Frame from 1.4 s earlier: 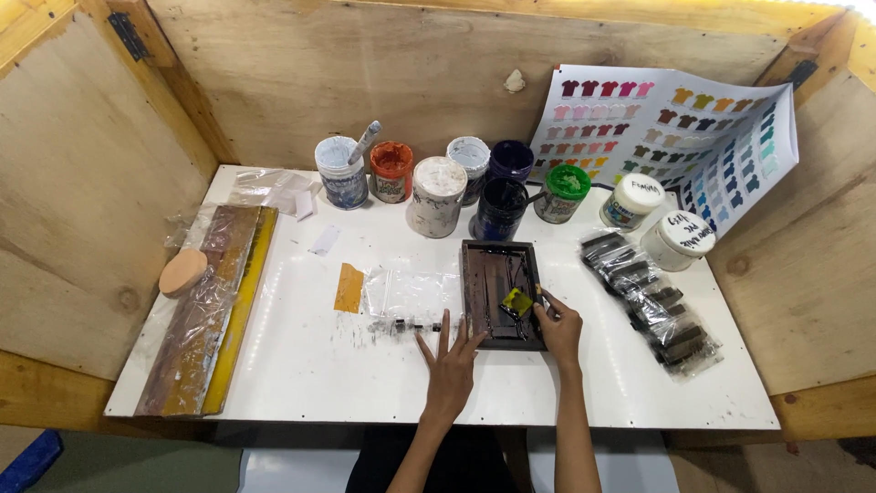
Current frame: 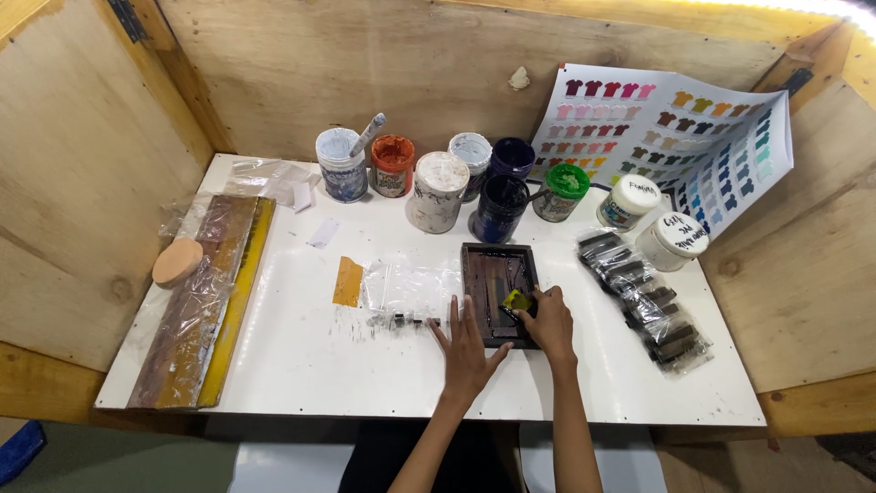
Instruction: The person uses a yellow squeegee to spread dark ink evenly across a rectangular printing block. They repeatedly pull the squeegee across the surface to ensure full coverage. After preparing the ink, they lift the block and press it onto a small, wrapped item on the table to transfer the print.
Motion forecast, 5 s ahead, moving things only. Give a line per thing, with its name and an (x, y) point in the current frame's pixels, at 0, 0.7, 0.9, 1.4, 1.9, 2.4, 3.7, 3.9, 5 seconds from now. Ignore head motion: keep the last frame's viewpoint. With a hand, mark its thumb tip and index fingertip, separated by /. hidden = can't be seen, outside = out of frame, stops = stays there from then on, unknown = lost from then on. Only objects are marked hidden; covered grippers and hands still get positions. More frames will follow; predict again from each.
small yellow squeegee: (516, 303) (515, 303) (512, 307) (509, 309) (506, 312) (505, 319) (510, 255) (509, 254) (503, 254)
right hand: (516, 311)/(534, 295) (514, 316)/(537, 295) (513, 318)/(533, 296) (508, 319)/(529, 302) (504, 328)/(525, 299) (503, 321)/(509, 311) (514, 255)/(515, 254) (507, 255)/(510, 253) (509, 257)/(508, 246)

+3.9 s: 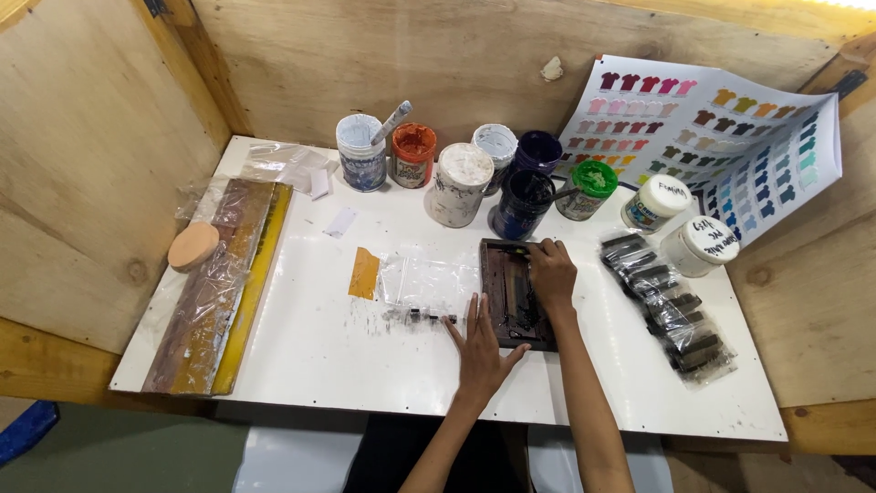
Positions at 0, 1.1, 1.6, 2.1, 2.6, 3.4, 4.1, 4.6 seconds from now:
small yellow squeegee: (528, 252) (521, 252) (520, 256) (518, 255) (520, 251) (517, 275) (519, 305) (520, 320)
right hand: (527, 253)/(529, 251) (527, 255)/(527, 243) (526, 266)/(526, 251) (530, 257)/(526, 248) (530, 249)/(520, 245) (532, 277)/(521, 267) (538, 307)/(527, 300) (537, 324)/(528, 317)

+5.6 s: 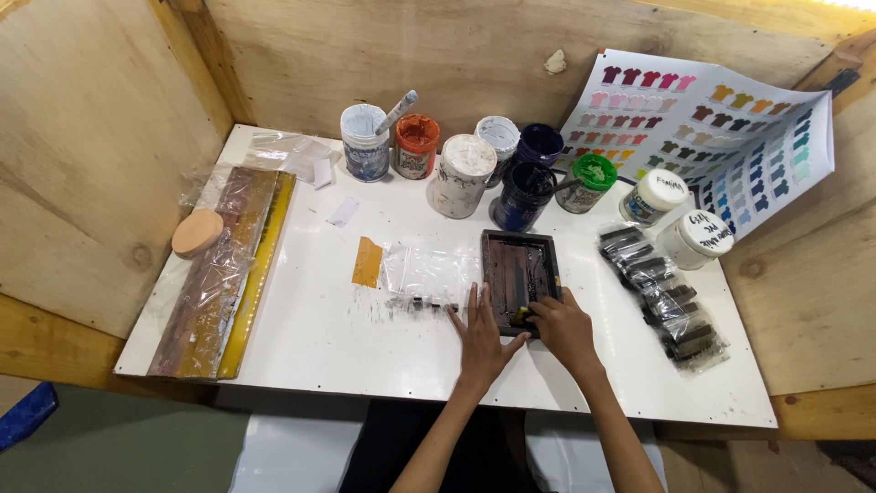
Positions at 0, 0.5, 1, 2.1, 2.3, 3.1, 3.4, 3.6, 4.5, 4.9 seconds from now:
small yellow squeegee: (526, 314) (521, 299) (520, 279) (517, 255) (517, 252) (516, 254) (518, 254) (531, 250) (526, 247) (523, 247)
right hand: (534, 317)/(531, 308) (529, 301)/(529, 292) (525, 281)/(526, 273) (519, 258)/(522, 249) (519, 255)/(522, 246) (518, 261)/(523, 239) (524, 258)/(521, 248) (536, 251)/(539, 245) (534, 246)/(527, 238) (530, 245)/(524, 237)

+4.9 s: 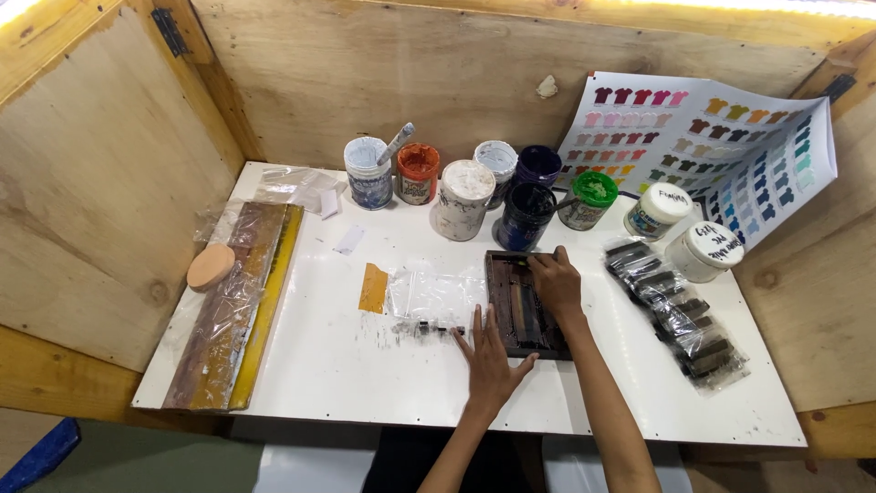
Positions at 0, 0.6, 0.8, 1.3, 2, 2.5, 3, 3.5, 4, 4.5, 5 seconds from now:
small yellow squeegee: (528, 267) (524, 275) (523, 280) (525, 302) (527, 321) (528, 331) (539, 317) (534, 336) stops
right hand: (535, 265)/(529, 257) (546, 278)/(529, 265) (544, 283)/(530, 273) (545, 309)/(533, 302) (546, 325)/(533, 318) (546, 337)/(535, 327) (552, 316)/(546, 309) (543, 333)/(539, 324) stops

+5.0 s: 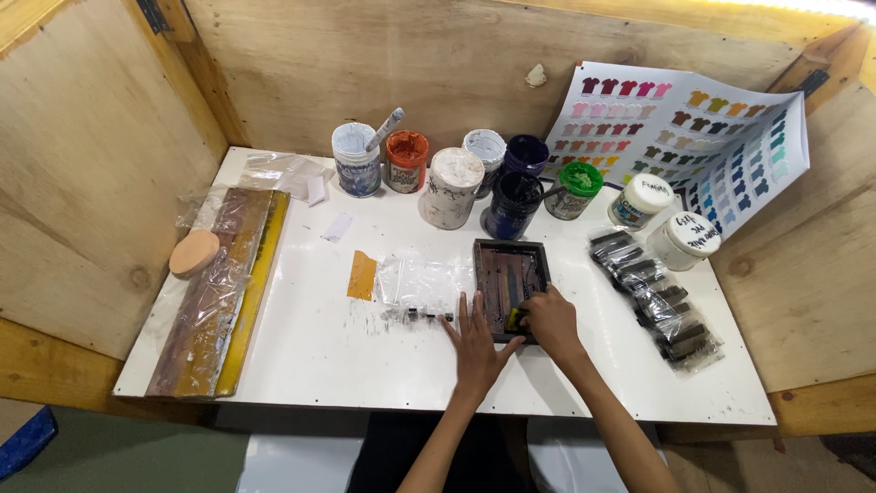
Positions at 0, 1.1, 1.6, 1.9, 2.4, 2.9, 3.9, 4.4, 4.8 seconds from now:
small yellow squeegee: (517, 320) (513, 294) (511, 280) (508, 274) (507, 265) (507, 262) (518, 253) (511, 258) (509, 263)
right hand: (527, 323)/(525, 310) (519, 298)/(523, 287) (515, 284)/(525, 271) (514, 278)/(523, 262) (508, 265)/(513, 255) (510, 264)/(515, 253) (519, 252)/(516, 247) (519, 249)/(513, 247) (520, 261)/(514, 258)

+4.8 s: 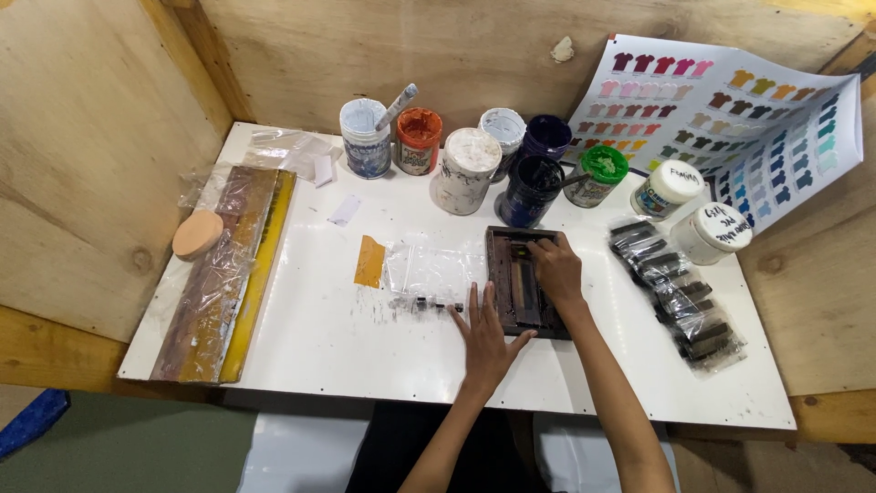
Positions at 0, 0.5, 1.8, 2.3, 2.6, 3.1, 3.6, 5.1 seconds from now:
dark rectangular printing frame: (528, 282) (528, 282) (528, 282) (528, 282) (528, 282) (528, 282) (526, 284) (558, 279)
small yellow squeegee: (524, 252) (524, 277) (524, 314) (528, 307) (564, 280) (561, 285) (558, 284) (589, 288)
left hand: (536, 330)/(491, 285) (536, 328)/(492, 284) (530, 332)/(491, 286) (533, 331)/(490, 285) (537, 331)/(491, 286) (536, 331)/(491, 286) (487, 309)/(467, 276) (416, 291)/(388, 262)
right hand: (536, 250)/(529, 247) (540, 281)/(529, 274) (545, 316)/(534, 307) (543, 309)/(538, 301) (571, 282)/(578, 275) (566, 285)/(578, 281) (566, 310)/(574, 306) (591, 312)/(597, 309)

